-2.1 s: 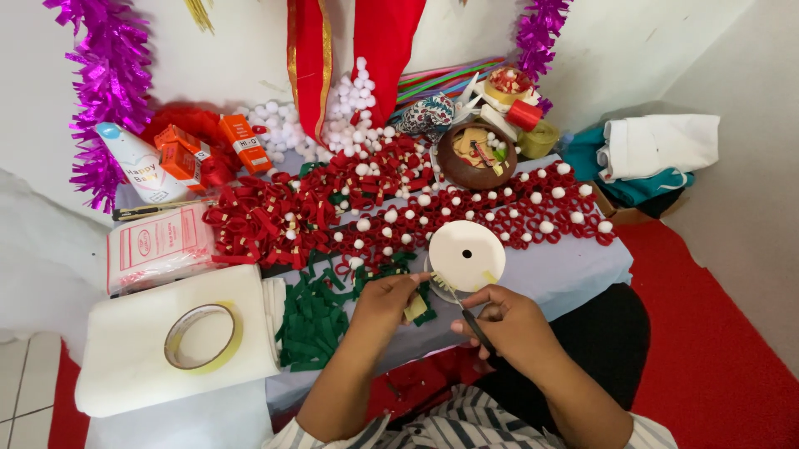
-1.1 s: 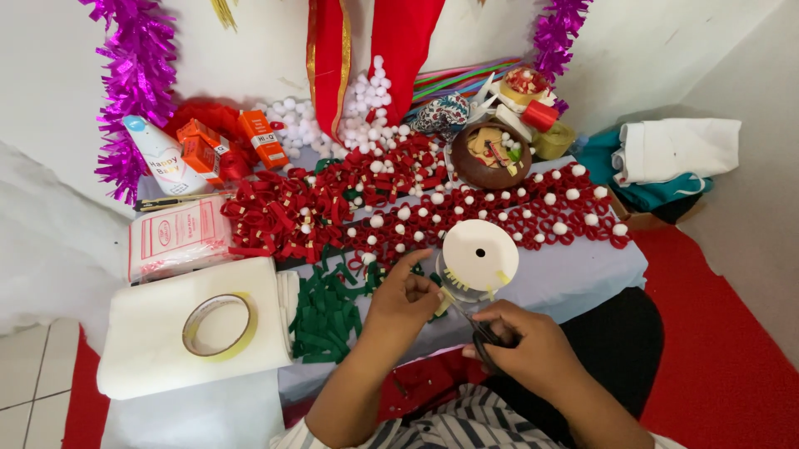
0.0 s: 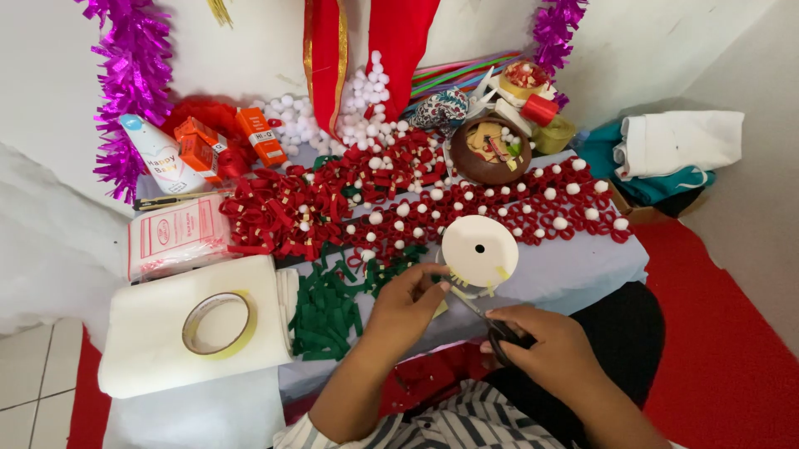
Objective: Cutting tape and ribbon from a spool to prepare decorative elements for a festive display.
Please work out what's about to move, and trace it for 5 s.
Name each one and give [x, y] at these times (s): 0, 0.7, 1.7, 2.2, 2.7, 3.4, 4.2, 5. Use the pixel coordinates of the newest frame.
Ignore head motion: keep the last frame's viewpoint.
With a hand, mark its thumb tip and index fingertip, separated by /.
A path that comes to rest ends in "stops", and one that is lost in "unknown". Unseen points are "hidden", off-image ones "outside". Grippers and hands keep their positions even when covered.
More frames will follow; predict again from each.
black-handled scissors: [492, 327] [492, 328] [494, 325] [493, 325] [472, 308] [468, 308] [466, 307] [468, 384]
small piece of yellow tape: [439, 306] [437, 298] [443, 304] [441, 304] [433, 284] [423, 257] [426, 256] hidden
left hand: [444, 290]/[449, 273] [434, 281]/[440, 282] [440, 278]/[457, 277] [438, 278]/[456, 277] [424, 269]/[415, 244] [443, 257]/[423, 223] [444, 258]/[427, 222] [436, 251]/[439, 252]
right hand: [494, 353]/[493, 320] [505, 349]/[493, 319] [485, 343]/[490, 310] [484, 340]/[487, 308] [461, 326]/[471, 299] [459, 326]/[466, 302] [456, 326]/[464, 302] [469, 402]/[461, 374]

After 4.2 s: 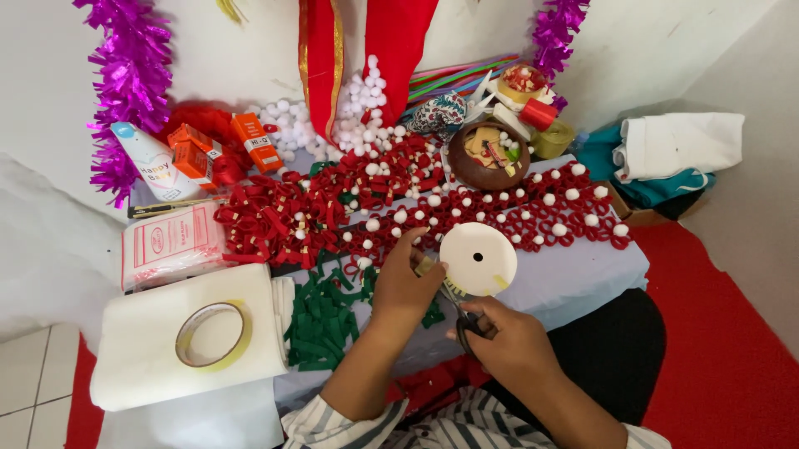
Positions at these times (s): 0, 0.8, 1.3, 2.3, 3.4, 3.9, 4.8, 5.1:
black-handled scissors: [464, 318] [467, 394] [463, 392] [462, 392] [535, 318] [530, 318] stops
small piece of yellow tape: [424, 266] hidden hidden hidden [473, 336] stops
left hand: [442, 268]/[426, 231] [435, 260]/[437, 261] [441, 263]/[441, 277] [440, 263]/[437, 267] [481, 312]/[480, 314] [477, 315]/[481, 315] stops
right hand: [454, 337]/[462, 313] [468, 413]/[460, 384] [463, 413]/[456, 385] [463, 412]/[455, 383] [540, 338]/[525, 314] [533, 335]/[517, 311] stops

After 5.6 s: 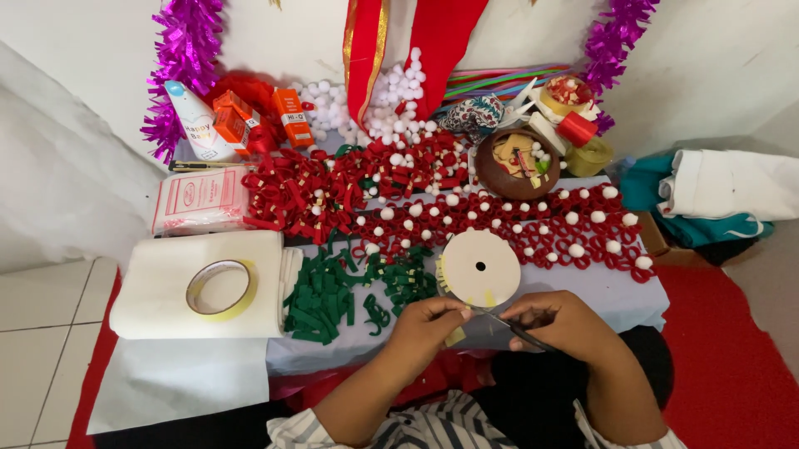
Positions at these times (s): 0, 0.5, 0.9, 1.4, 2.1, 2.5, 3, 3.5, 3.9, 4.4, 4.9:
black-handled scissors: [517, 329] [512, 331] [514, 330] [517, 329] [523, 328] [534, 349] [494, 268] [495, 267] [495, 270] [481, 269] [477, 270]
small piece of yellow tape: [454, 335] [451, 336] [451, 334] [451, 332] [452, 330] [452, 332] [449, 333] [441, 327] stops
left hand: [463, 314]/[470, 317] [460, 315]/[467, 316] [457, 312]/[465, 316] [461, 311]/[467, 313] [461, 306]/[468, 307] [462, 308]/[468, 311] [457, 311]/[465, 313] [448, 301]/[458, 307] [445, 296]/[452, 299] stops
right hand: [515, 348]/[504, 322] [511, 350]/[501, 319] [512, 350]/[504, 319] [512, 347]/[506, 319] [517, 351]/[512, 316] [536, 371]/[519, 340] [475, 287]/[499, 244] [475, 286]/[500, 243] [469, 282]/[498, 242] [459, 284]/[481, 247] [457, 283]/[480, 249]

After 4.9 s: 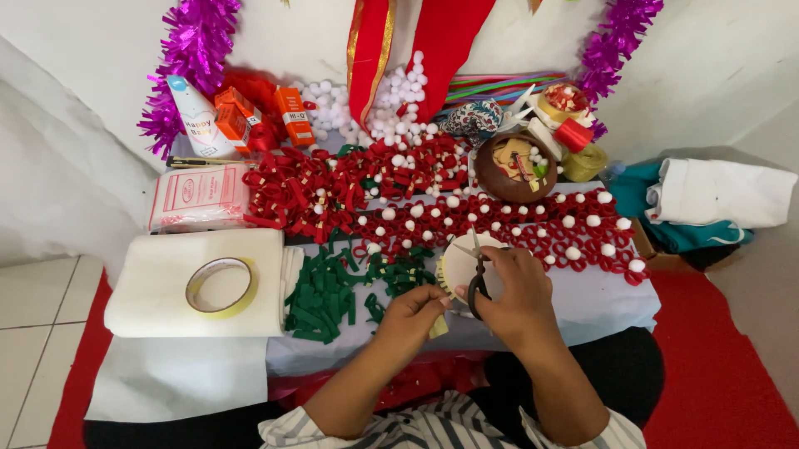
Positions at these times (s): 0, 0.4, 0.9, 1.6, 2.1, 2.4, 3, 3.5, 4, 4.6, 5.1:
black-handled scissors: [478, 274] [477, 275] [476, 277] [474, 274] [488, 271] [479, 275] [480, 309] [474, 314] [483, 312] [486, 289] [478, 303]
small piece of yellow tape: [438, 327] [437, 327] [435, 328] [432, 329] [428, 329] [440, 336] hidden hidden [442, 344] [433, 336] [440, 339]
left hand: [442, 301]/[450, 307] [442, 301]/[449, 307] [440, 303]/[446, 310] [435, 301]/[441, 307] [436, 303]/[442, 306] [448, 309]/[457, 309] [451, 327]/[461, 323] [452, 332]/[455, 331] [453, 325]/[457, 324] [441, 309]/[452, 311] [448, 316]/[453, 316]
right hand: [459, 287]/[482, 254] [457, 288]/[480, 255] [458, 285]/[479, 254] [458, 287]/[479, 250] [464, 287]/[484, 248] [457, 292]/[477, 250] [473, 334]/[472, 293] [469, 334]/[468, 301] [468, 327]/[475, 295] [471, 310]/[479, 267] [464, 327]/[468, 286]

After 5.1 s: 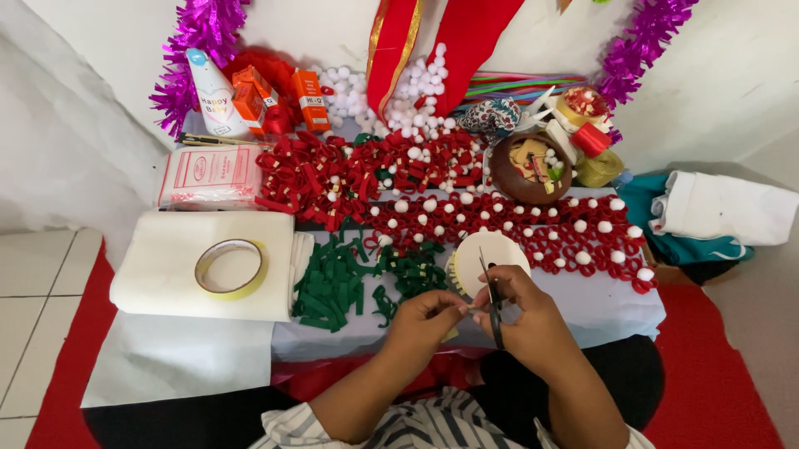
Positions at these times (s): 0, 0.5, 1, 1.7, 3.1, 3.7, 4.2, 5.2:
black-handled scissors: [493, 299] [500, 321] [501, 339] [497, 339] [486, 348] stops
small piece of yellow tape: [451, 333] [447, 332] [448, 332] [449, 331] [443, 317] [444, 316] [449, 329] [449, 328]
left hand: [460, 311]/[465, 311] [455, 306]/[462, 306] [458, 304]/[465, 304] [457, 304]/[465, 305] [436, 320]/[442, 281] [438, 325]/[442, 272] [439, 333]/[441, 273] [438, 333]/[443, 277]
right hand: [477, 322]/[484, 281] [482, 344]/[487, 309] [493, 363]/[496, 330] [488, 363]/[494, 332] [476, 377]/[481, 338] [475, 383]/[480, 345] [474, 381]/[477, 343] [474, 377]/[477, 344]

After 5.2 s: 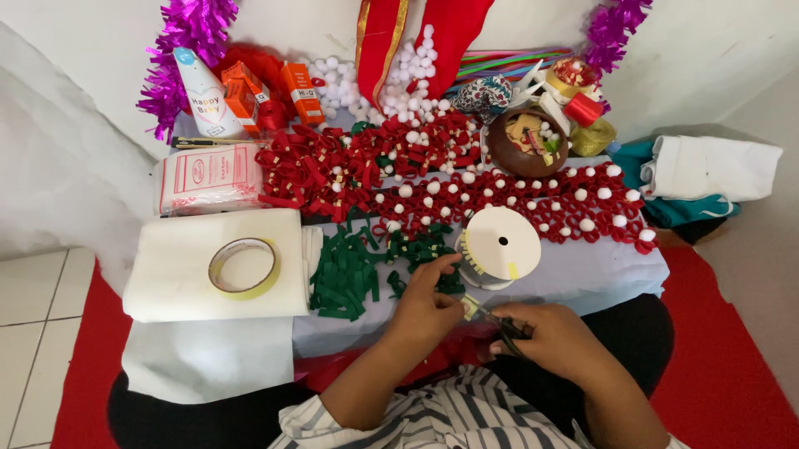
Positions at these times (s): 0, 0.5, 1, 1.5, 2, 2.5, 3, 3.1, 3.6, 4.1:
black-handled scissors: [504, 326] [508, 328] [498, 337] [497, 340] [505, 324] [506, 325] [507, 322] [509, 320] [522, 314] [521, 313]
small piece of yellow tape: [469, 306] [476, 311] [470, 320] [470, 322] [451, 291] [457, 299] [459, 301] [460, 300] [449, 275] [460, 268]
left hand: [459, 312]/[459, 256] [468, 303]/[470, 301] [464, 308]/[463, 306] [461, 316]/[463, 316] [446, 276]/[461, 276] [449, 279]/[469, 277] [452, 282]/[471, 278] [453, 282]/[473, 279] [465, 280]/[442, 234] [485, 270]/[450, 217]
right hand: [498, 351]/[495, 319] [511, 354]/[503, 319] [500, 365]/[494, 329] [497, 366]/[490, 330] [490, 351]/[493, 312] [488, 344]/[490, 310] [490, 341]/[494, 308] [497, 343]/[497, 309] [517, 332]/[516, 301] [520, 329]/[514, 300]

